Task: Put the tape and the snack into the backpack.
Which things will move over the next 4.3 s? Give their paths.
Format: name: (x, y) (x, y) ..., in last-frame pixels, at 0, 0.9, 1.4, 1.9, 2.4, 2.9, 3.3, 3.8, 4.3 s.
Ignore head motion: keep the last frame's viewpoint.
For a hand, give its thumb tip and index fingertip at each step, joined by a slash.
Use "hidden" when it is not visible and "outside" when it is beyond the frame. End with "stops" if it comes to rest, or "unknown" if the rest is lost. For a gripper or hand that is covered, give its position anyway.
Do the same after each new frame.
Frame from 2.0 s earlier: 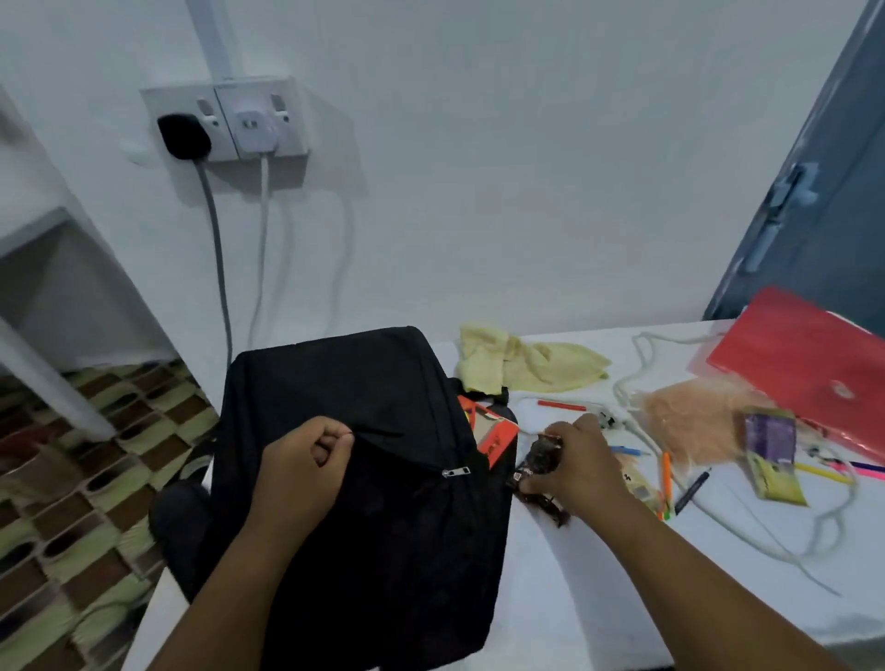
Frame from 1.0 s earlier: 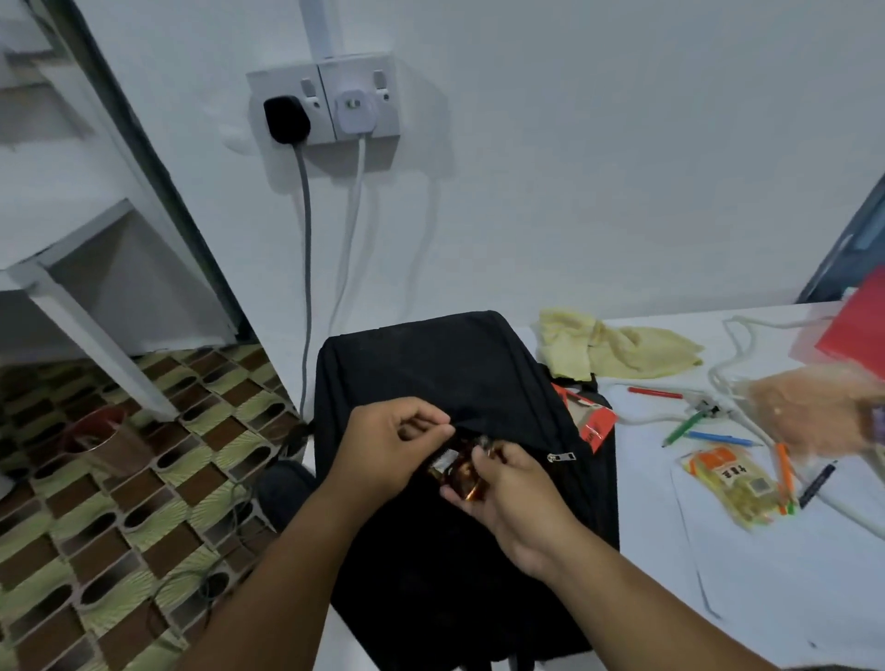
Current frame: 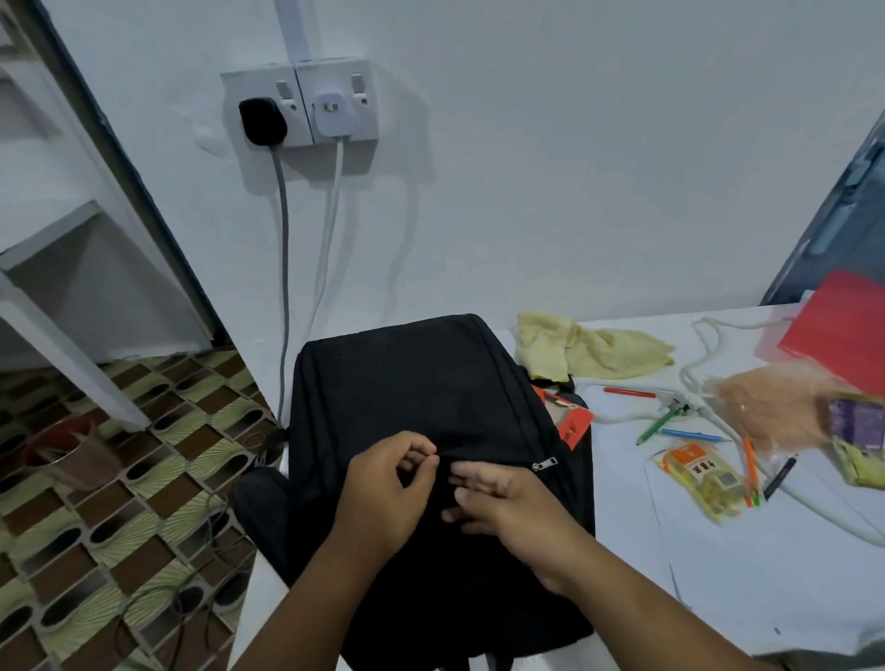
black backpack: (429, 484) (472, 486) (472, 486) (444, 492) (438, 487) (438, 496) (436, 484) (429, 457) (429, 457)
yellow and orange snack packet: (705, 480) (648, 484) (623, 477) (510, 529) (467, 538) (412, 469) hidden hidden hidden
purple and yellow layer cake packet: (860, 439) (860, 439) (860, 439) (860, 439) (860, 439) (860, 439) (860, 439) (860, 439) (821, 449)
left hand: (432, 461)/(438, 457) (504, 511)/(474, 467) (484, 518)/(476, 470) (460, 511)/(452, 484) (409, 432)/(414, 432) (397, 438)/(405, 435) (462, 460)/(473, 446) (686, 480)/(679, 451) (719, 514)/(696, 493)
right hand: (459, 492)/(445, 466) (676, 524)/(666, 491) (654, 469)/(636, 460) (522, 490)/(509, 495) (484, 496)/(472, 514) (416, 515)/(410, 476) (499, 489)/(479, 486) (772, 479)/(765, 461) (830, 507)/(843, 482)

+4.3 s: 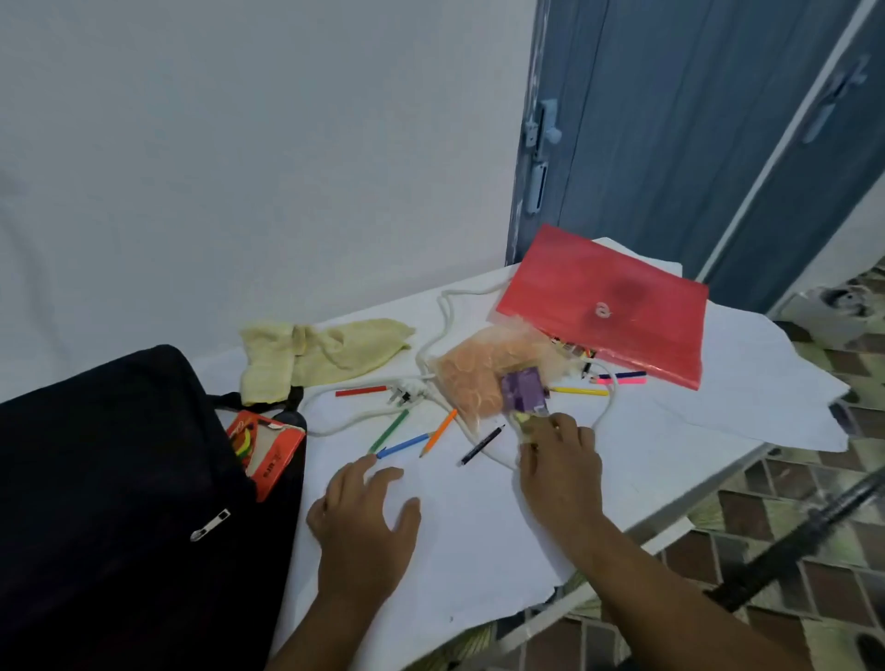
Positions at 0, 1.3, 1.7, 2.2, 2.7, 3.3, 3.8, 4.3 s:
black backpack: (118, 526) (118, 526) (106, 575) (83, 589) (111, 576) (130, 571) (114, 525) (114, 525)
purple and yellow layer cake packet: (527, 401) (279, 501) (49, 643) (44, 604) (82, 590) (144, 555) hidden hidden
left hand: (415, 507)/(405, 487) (110, 565)/(125, 556) outside outside outside outside (151, 538)/(152, 533) (424, 446)/(432, 426)
right hand: (526, 458)/(534, 432) (285, 524)/(285, 507) (29, 662)/(21, 653) (5, 659)/(18, 608) outside/(13, 661) (45, 653)/(95, 581) (256, 536)/(237, 532) (518, 423)/(512, 399)

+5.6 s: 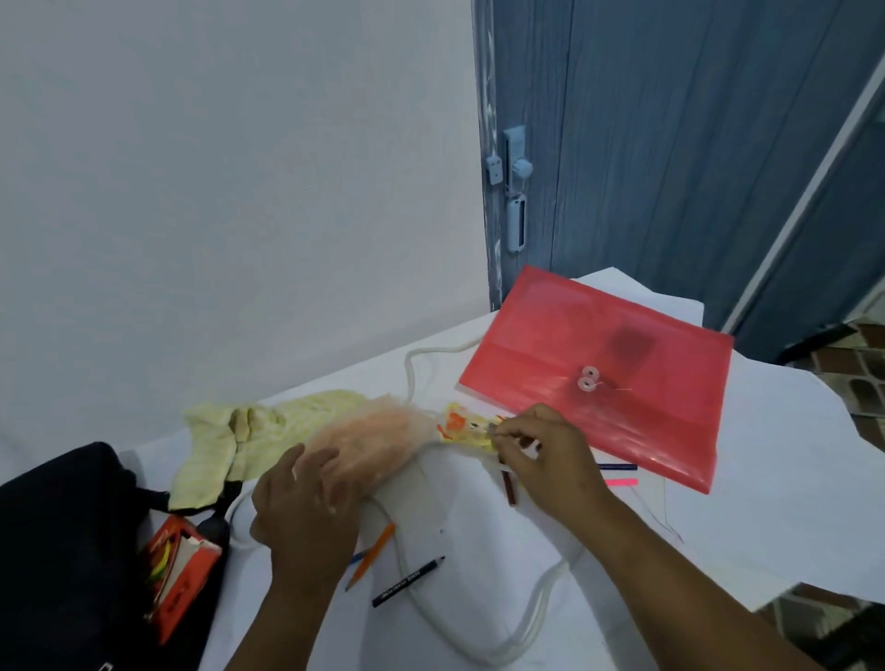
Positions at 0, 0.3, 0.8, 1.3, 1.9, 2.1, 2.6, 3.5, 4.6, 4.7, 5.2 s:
black backpack: (69, 567) (69, 567) (69, 567) (69, 567) outside outside outside outside stops
yellow and orange snack packet: (472, 429) (398, 474) (364, 523) outside outside outside hidden hidden hidden hidden hidden
clear bag of orange snacks: (371, 444) (359, 446) (359, 446) (359, 446) (359, 446) (359, 446) (359, 446) (361, 452) (300, 471) (278, 512) (158, 641)
left hand: (350, 477)/(340, 461) (378, 449)/(385, 496) (335, 528)/(333, 521) outside outside outside outside (159, 659)/(148, 630) (176, 643)/(172, 607) (162, 643)/(161, 607) outside
right hand: (500, 442)/(493, 437) (439, 482)/(428, 473) (379, 520)/(384, 519) outside/(152, 650) outside outside outside (283, 551)/(320, 522) (298, 505)/(297, 504) (283, 535)/(265, 526) outside/(95, 638)

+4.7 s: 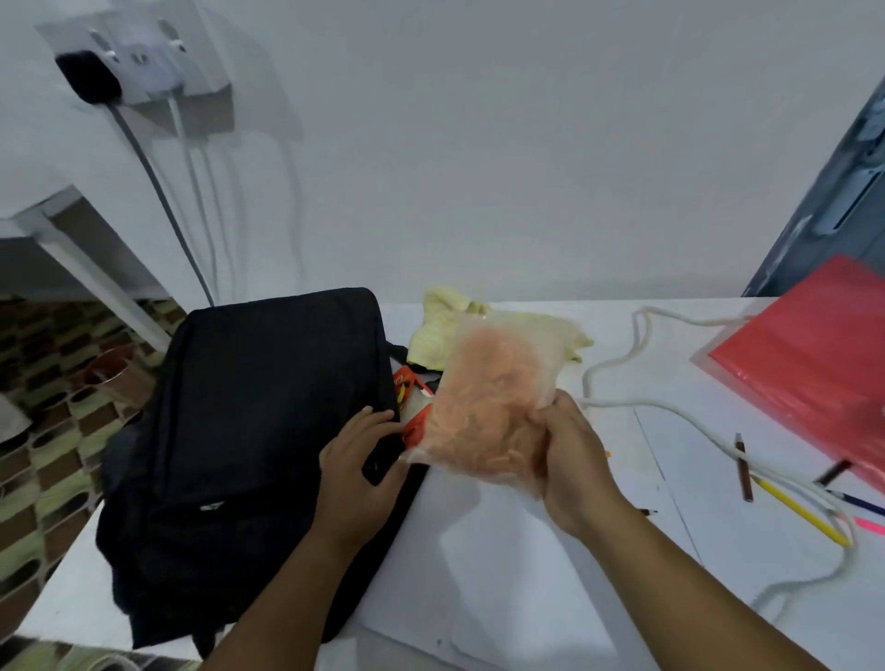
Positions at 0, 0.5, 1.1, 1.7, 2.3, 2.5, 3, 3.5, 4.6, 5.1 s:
black backpack: (256, 463) (256, 463) (238, 463) (248, 465) (283, 461) (292, 448) (313, 398) stops
clear bag of orange snacks: (492, 401) (390, 454) (289, 545) (293, 472) hidden hidden hidden hidden hidden hidden
red plastic folder: (823, 362) (823, 362) (823, 362) (823, 362) (823, 362) (823, 362) (823, 362) (823, 362) outside (742, 340)
left hand: (408, 456)/(407, 430) (284, 495)/(281, 450) (181, 429)/(181, 418) (171, 444)/(170, 428) (184, 442)/(176, 436) (205, 447)/(202, 439) (351, 446)/(347, 457) (710, 481)/(725, 486) (866, 392)/(840, 407) (767, 404)/(786, 394)
right hand: (530, 419)/(518, 404) (374, 448)/(382, 427) (199, 556)/(234, 517) (243, 452)/(246, 442) (227, 432)/(214, 419) (220, 454)/(211, 455) (421, 481)/(401, 473) (877, 571)/(852, 552) outside outside

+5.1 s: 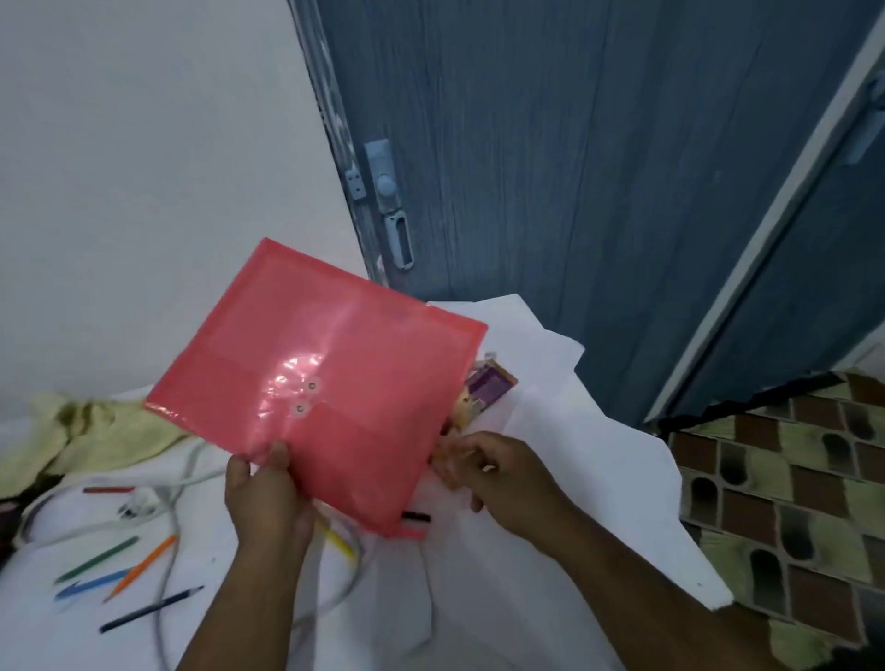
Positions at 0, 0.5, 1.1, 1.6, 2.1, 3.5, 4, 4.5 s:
red plastic folder: (315, 383) (245, 449) stops
purple and yellow layer cake packet: hidden (432, 435) (328, 526) outside outside outside outside outside
left hand: (289, 448)/(277, 441) (248, 506)/(278, 528) (205, 611)/(232, 601) outside outside outside outside (33, 659)/(26, 647)
right hand: (454, 456)/(445, 457) (430, 468)/(450, 431) (336, 533)/(312, 522) outside outside outside outside outside

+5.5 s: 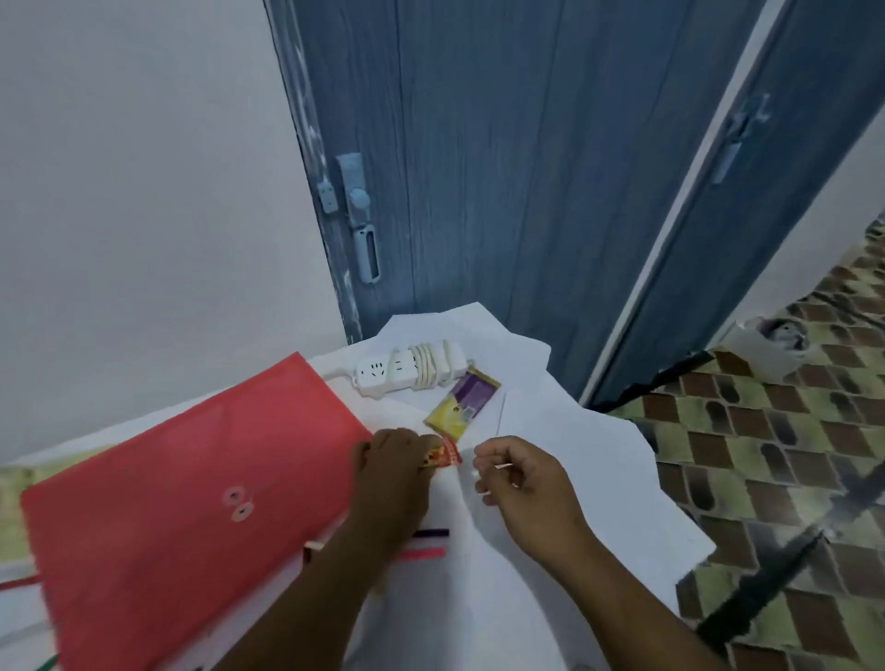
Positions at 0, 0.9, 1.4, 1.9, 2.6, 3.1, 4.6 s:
purple and yellow layer cake packet: (463, 403) (368, 460) outside outside outside outside outside
small red snack packet: (440, 454) (207, 584) outside outside outside outside outside
left hand: (426, 465)/(436, 443) (199, 603)/(193, 579) outside outside outside unknown
right hand: (486, 460)/(474, 457) (373, 435)/(354, 421) outside/(31, 660) outside outside outside outside

